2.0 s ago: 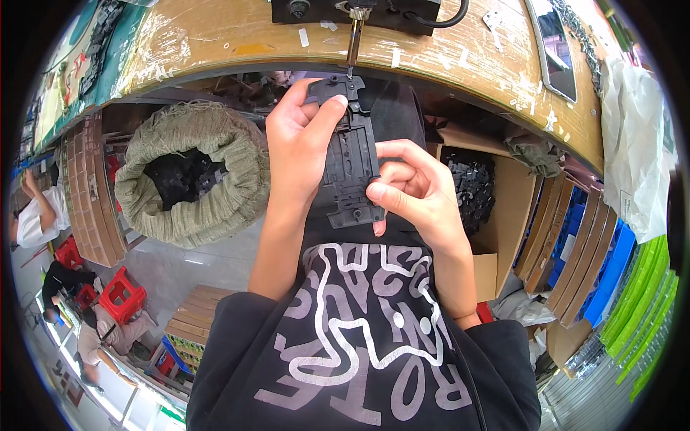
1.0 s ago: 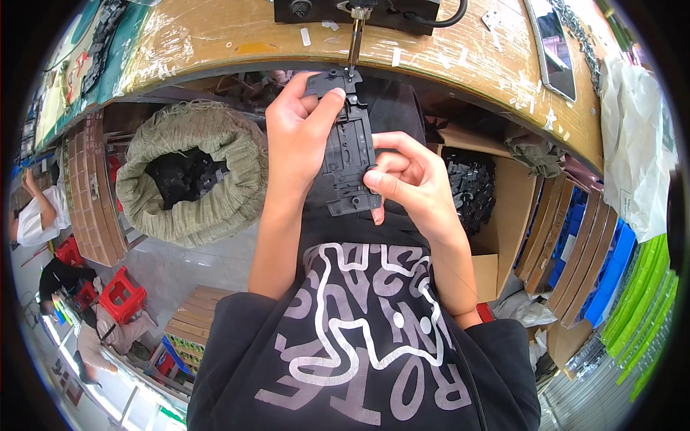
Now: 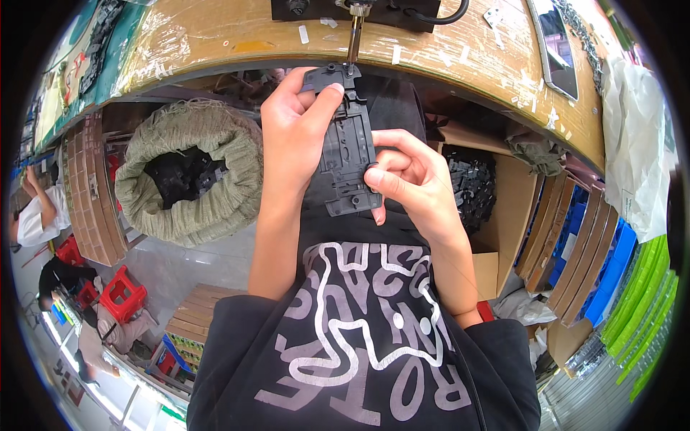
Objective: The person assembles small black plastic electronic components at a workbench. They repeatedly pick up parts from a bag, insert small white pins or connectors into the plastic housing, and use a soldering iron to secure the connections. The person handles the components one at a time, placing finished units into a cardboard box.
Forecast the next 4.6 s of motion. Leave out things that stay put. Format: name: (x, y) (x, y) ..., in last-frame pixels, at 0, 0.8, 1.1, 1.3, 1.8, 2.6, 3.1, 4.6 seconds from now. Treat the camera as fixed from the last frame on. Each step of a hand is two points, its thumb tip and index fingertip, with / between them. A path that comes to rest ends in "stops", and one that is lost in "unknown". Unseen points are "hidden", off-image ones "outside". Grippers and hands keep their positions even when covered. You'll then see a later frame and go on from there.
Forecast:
black plastic housing: (346, 141) (348, 140) (436, 141) hidden hidden hidden hidden hidden
black plastic housing: hidden hidden hidden hidden hidden hidden (163, 186) (357, 228)
small silver metal clip: hidden hidden hidden hidden hidden hidden (597, 129) (394, 193)
left hand: (337, 86)/(338, 72) (338, 86)/(341, 73) (250, 108)/(252, 104) (195, 144)/(197, 144) (214, 164)/(195, 158) (202, 169)/(185, 169) (160, 179)/(160, 182) (377, 179)/(387, 226)
right hand: (369, 175)/(364, 145) (372, 173)/(367, 144) (436, 152)/(442, 145) (473, 185)/(477, 184) (582, 153)/(588, 150) (582, 40)/(584, 40) (599, 138)/(602, 124) (404, 193)/(407, 187)

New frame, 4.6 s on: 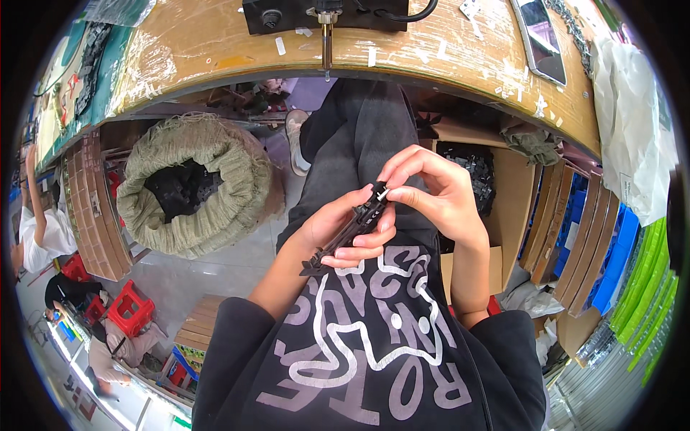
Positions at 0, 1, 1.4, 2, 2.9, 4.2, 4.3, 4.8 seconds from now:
black plastic housing: (348, 231) (350, 231) (352, 235) (333, 170) (333, 152) stops
left hand: (366, 182)/(378, 227) (369, 185)/(374, 229) (369, 189)/(382, 229) (327, 125)/(334, 119) (321, 100)/(323, 91) (320, 88)/(322, 80) (319, 87)/(323, 81) (320, 95)/(322, 89)
right hand: (392, 194)/(396, 188) (395, 194)/(398, 185) (393, 196)/(396, 190) (371, 169)/(367, 151) (365, 199)/(361, 163) (361, 194)/(358, 153) stops

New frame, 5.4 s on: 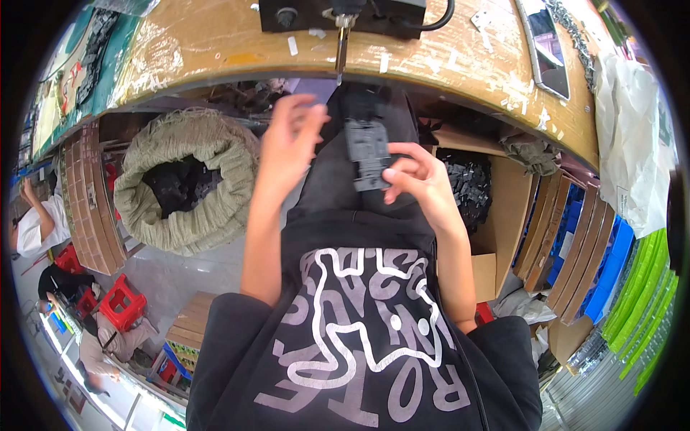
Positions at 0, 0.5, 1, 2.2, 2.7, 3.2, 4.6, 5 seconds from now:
black plastic housing: hidden hidden hidden (234, 135) (314, 178) (363, 162) (368, 219) (366, 219)
small silver metal clip: hidden hidden hidden (429, 151) (368, 184) (409, 193) (402, 196) (399, 191)
left hand: (309, 109)/(306, 100) (190, 176)/(183, 173) (209, 167)/(198, 160) (202, 173)/(200, 155) (272, 171)/(280, 158) (343, 177)/(341, 137) (381, 229)/(383, 197) (379, 223)/(383, 192)
right hand: (393, 176)/(392, 153) (503, 194)/(507, 193) (575, 46)/(580, 46) (436, 159)/(447, 132) (378, 186)/(378, 164) (415, 195)/(419, 181) (413, 194)/(418, 176) (409, 190)/(418, 181)

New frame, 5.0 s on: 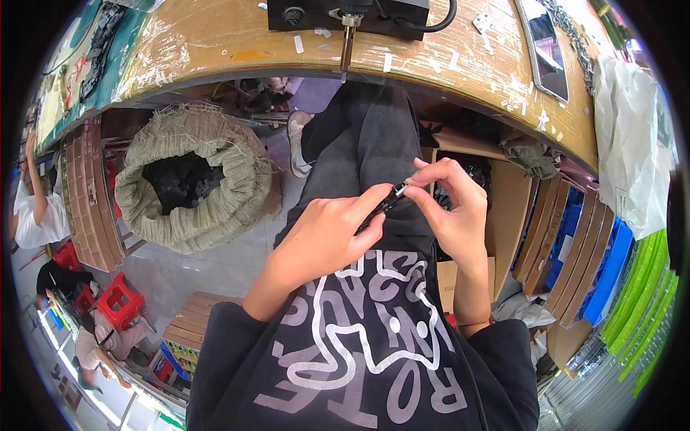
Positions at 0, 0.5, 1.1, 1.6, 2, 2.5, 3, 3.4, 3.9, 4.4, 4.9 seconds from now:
black plastic housing: (368, 217) (367, 216) (367, 214) (368, 217) (365, 219) (344, 226) (348, 156) (349, 156) (345, 154) (337, 154) (348, 149)
left hand: (381, 221)/(384, 190) (380, 219)/(384, 186) (379, 217)/(383, 184) (380, 222)/(384, 189) (381, 225)/(384, 194) (368, 178)/(380, 176) (336, 104)/(339, 95) (336, 102)/(340, 92) (329, 100)/(336, 88) (323, 102)/(325, 94) (334, 96)/(335, 89)
right hand: (411, 188)/(420, 179) (410, 184)/(422, 184) (409, 182)/(421, 184) (413, 186)/(427, 189) (409, 192)/(408, 181) (392, 178)/(387, 169) (368, 184)/(367, 167) (369, 183)/(366, 164) (366, 179)/(362, 162) (361, 169)/(352, 159) (372, 173)/(361, 158)

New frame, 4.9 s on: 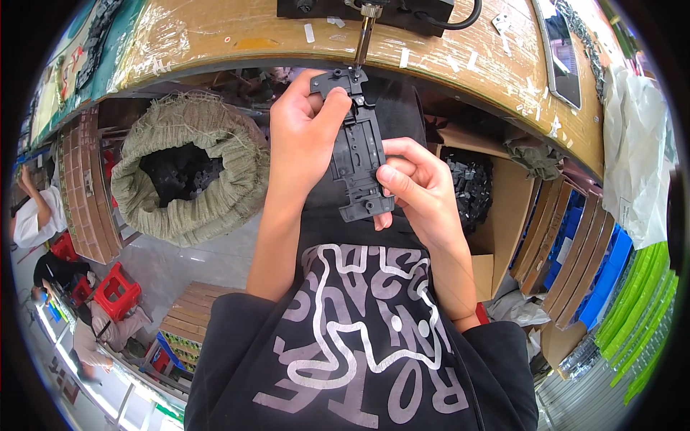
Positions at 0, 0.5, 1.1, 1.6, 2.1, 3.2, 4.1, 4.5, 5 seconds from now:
black plastic housing: (357, 147) (360, 146) (340, 158) (345, 151) (351, 152) (360, 153) hidden hidden hidden
left hand: (343, 89)/(345, 83) (345, 85)/(347, 77) (330, 104)/(328, 93) (335, 100)/(338, 91) (341, 99)/(342, 93) (345, 102)/(346, 95) (211, 165)/(204, 166) (210, 159)/(202, 159) (202, 158)/(197, 162)
right hand: (382, 173)/(371, 156) (386, 170)/(372, 153) (367, 173)/(357, 159) (373, 175)/(362, 158) (379, 174)/(366, 160) (386, 175)/(376, 160) (498, 199)/(500, 198) (598, 117)/(603, 109) (582, 58)/(582, 58)

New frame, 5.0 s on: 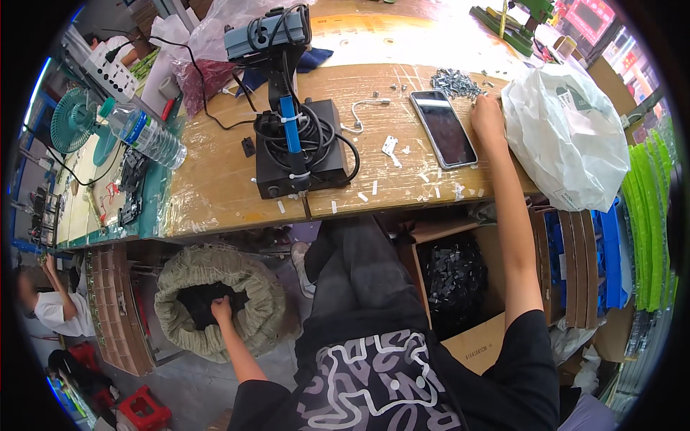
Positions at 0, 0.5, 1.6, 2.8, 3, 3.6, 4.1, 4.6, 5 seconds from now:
black plastic housing: hidden hidden (343, 294) (349, 309) (349, 308) (332, 313) (324, 276) (325, 272) (324, 270)
left hand: (225, 297)/(221, 301) (214, 309)/(209, 313) (349, 297)/(340, 291) (362, 309)/(353, 296) (361, 309)/(351, 297) (344, 285)/(354, 285) (312, 245)/(314, 244) (312, 239)/(314, 236) (311, 238)/(313, 234)
right hand: (478, 106)/(479, 106) (498, 135)/(500, 132) (372, 286)/(372, 277) (371, 290)/(371, 284) (369, 290)/(367, 283) (360, 281)/(355, 276) (346, 288)/(343, 277) stops

